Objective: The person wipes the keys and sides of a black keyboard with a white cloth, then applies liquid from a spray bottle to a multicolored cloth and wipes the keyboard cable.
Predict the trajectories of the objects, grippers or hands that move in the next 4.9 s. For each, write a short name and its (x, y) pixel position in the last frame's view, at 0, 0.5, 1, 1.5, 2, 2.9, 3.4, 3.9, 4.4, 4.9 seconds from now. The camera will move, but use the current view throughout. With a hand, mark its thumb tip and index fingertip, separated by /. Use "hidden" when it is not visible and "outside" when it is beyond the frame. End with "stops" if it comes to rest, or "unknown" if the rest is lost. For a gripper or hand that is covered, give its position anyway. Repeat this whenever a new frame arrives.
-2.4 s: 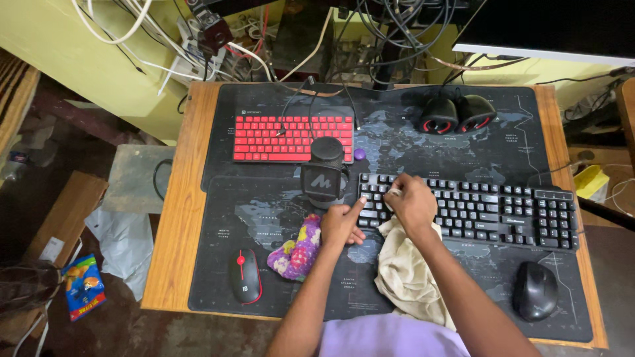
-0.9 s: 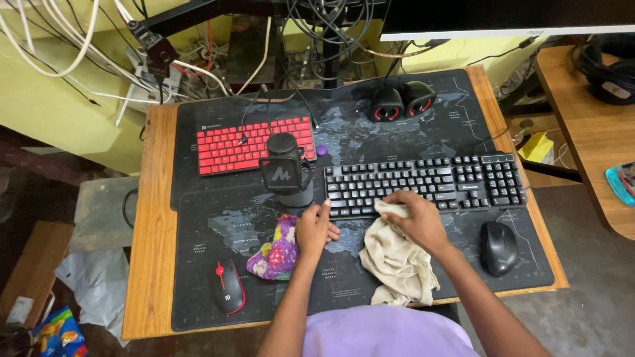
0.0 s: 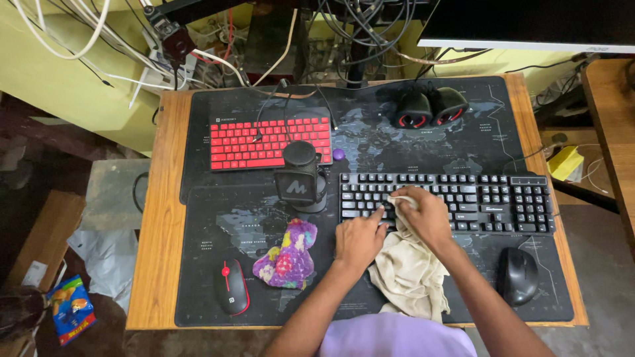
white cloth: (409, 270) (407, 273) (407, 275) (406, 278) (407, 275) (406, 281) (413, 272) (408, 286) (410, 284) (429, 302)
left hand: (387, 225)/(382, 208) (382, 221)/(380, 211) (383, 223)/(370, 203) (341, 206)/(343, 210) (340, 206)/(340, 210) (332, 206)/(337, 210) (345, 207)/(338, 222) (342, 211)/(338, 213) (342, 211)/(338, 213) (344, 212)/(339, 218)
right hand: (401, 203)/(395, 195) (388, 213)/(385, 206) (392, 214)/(384, 203) (379, 209)/(373, 206) (380, 213)/(366, 204) (382, 228)/(368, 216) (448, 227)/(457, 213) (379, 240)/(370, 230) (367, 251)/(353, 235) (410, 253)/(403, 236)

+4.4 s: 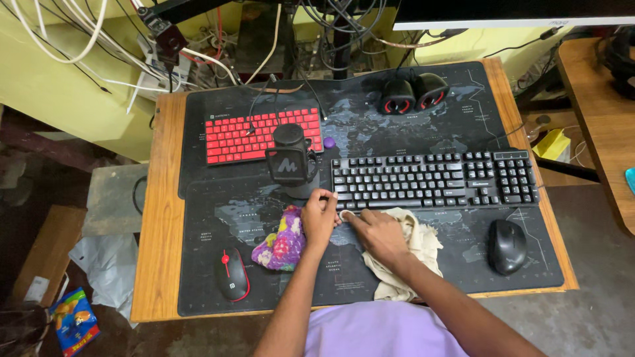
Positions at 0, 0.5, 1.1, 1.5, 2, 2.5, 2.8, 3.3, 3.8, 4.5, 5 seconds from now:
black keyboard: (435, 181) (435, 181) (435, 181) (435, 181) (435, 181) (435, 181) (435, 181) (435, 181) (440, 179) (442, 178) (449, 162)
white cloth: (404, 258) (423, 274) (430, 275) (438, 281) (440, 279) (441, 277) (439, 280) (441, 281) (437, 274) (441, 268) (442, 264)
left hand: (336, 194)/(332, 197) (337, 195)/(333, 201) (338, 195)/(334, 201) (338, 195)/(335, 202) (339, 195)/(334, 201) (338, 194)/(333, 202) (339, 194)/(334, 201) (340, 193)/(334, 202) (386, 175)/(377, 160) (420, 146)/(393, 155) (438, 158)/(409, 151)
right hand: (361, 230)/(347, 216) (402, 229)/(394, 213) (390, 232)/(378, 215) (427, 230)/(421, 214) (405, 226)/(407, 217) (399, 229)/(391, 212) (415, 231)/(408, 211) (428, 226)/(425, 210) (445, 216)/(438, 212) (462, 211)/(455, 210) (456, 198)/(450, 189)

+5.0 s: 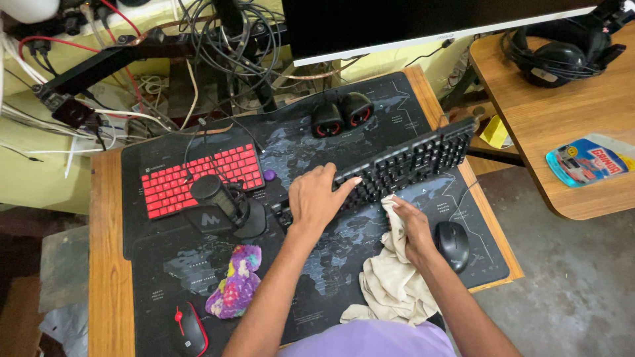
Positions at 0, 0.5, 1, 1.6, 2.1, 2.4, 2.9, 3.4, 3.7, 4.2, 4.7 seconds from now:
black keyboard: (378, 178) (376, 180) (374, 182) (373, 182) (371, 186) (371, 187) (372, 188) (370, 193) (369, 190) (377, 186) (377, 188)
white cloth: (393, 278) (390, 280) (383, 285) (376, 287) (368, 291) (364, 289) (368, 290) (357, 293) (360, 286) (376, 267) (382, 258)
left hand: (356, 182)/(331, 179) (335, 172)/(331, 184) (329, 169)/(323, 183) (325, 173)/(329, 187) (298, 172)/(306, 181) (299, 173)/(310, 185) (298, 189)/(301, 207) (288, 202)/(295, 218) (294, 204)/(293, 221) (320, 197)/(311, 204) (368, 201)/(352, 182)
right hand: (395, 209)/(389, 200) (372, 207)/(365, 193) (334, 223)/(327, 203) (335, 210)/(335, 192) (327, 215)/(316, 206) (339, 215)/(328, 208) (339, 212)/(331, 204) (310, 229)/(296, 219) (340, 209)/(327, 198) (377, 187)/(369, 177) (384, 185)/(376, 175)

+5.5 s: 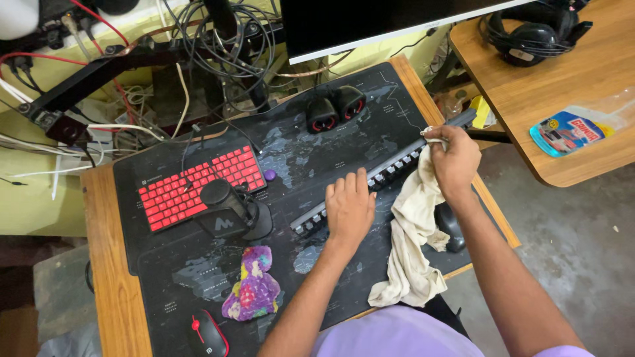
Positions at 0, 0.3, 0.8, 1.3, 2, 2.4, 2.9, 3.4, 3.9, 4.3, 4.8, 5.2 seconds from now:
black keyboard: (384, 176) (390, 175) (391, 174) (389, 175) (384, 180) (388, 170) (386, 173) (387, 176) (391, 176) (392, 175) (392, 170) (396, 167)
white cloth: (413, 236) (411, 236) (420, 219) (421, 222) (420, 217) (419, 226) (420, 229) (418, 233) (419, 237) (427, 247) (427, 236) (435, 215)
left hand: (375, 195)/(362, 169) (390, 194)/(373, 179) (396, 181)/(386, 163) (397, 180)/(386, 168) (392, 187)/(383, 170) (410, 174)/(381, 165) (407, 180)/(382, 164) (410, 182)/(382, 168) (405, 159)/(388, 167) (360, 133)/(376, 143) (395, 148)/(381, 161) (410, 160)/(386, 157)
right hand: (435, 144)/(430, 134) (433, 151)/(426, 140) (449, 143)/(444, 129) (461, 134)/(462, 124) (477, 128)/(483, 123) (463, 147)/(468, 140) (453, 143)/(454, 132) (451, 152)/(453, 145) (442, 152)/(435, 144) (419, 170)/(413, 162) (429, 157)/(418, 148) (481, 125)/(482, 114)

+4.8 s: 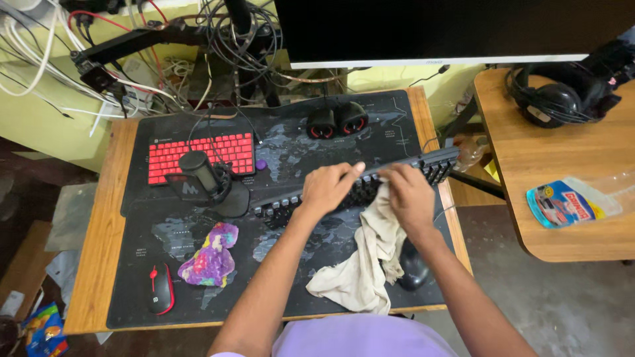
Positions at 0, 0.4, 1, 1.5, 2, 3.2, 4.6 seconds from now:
white cloth: (367, 258) (381, 241) (381, 247) (378, 245) (376, 242) (375, 248) (373, 253)
left hand: (361, 168)/(352, 178) (369, 182)/(353, 174) stops
right hand: (392, 185)/(382, 174) (449, 168)/(450, 158) (419, 179)/(420, 173) (425, 176)/(431, 175) (425, 171)/(426, 161) (418, 188)/(420, 185) (417, 198)/(418, 192)

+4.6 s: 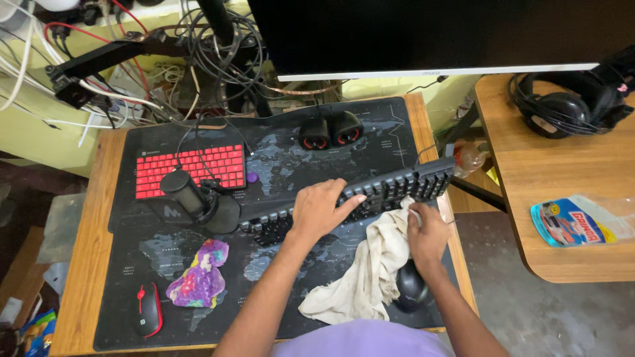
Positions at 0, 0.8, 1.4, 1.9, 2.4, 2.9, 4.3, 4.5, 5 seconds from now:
white cloth: (366, 270) (364, 275) (354, 282) (351, 283) (355, 285) (354, 281) stops
right hand: (411, 213)/(412, 207) (395, 199)/(395, 190) (368, 214)/(381, 190) (387, 225)/(383, 208) (389, 208)/(393, 197) (386, 204)/(387, 196) (388, 206)/(387, 197) (387, 198)/(388, 190) (387, 220)/(385, 212)

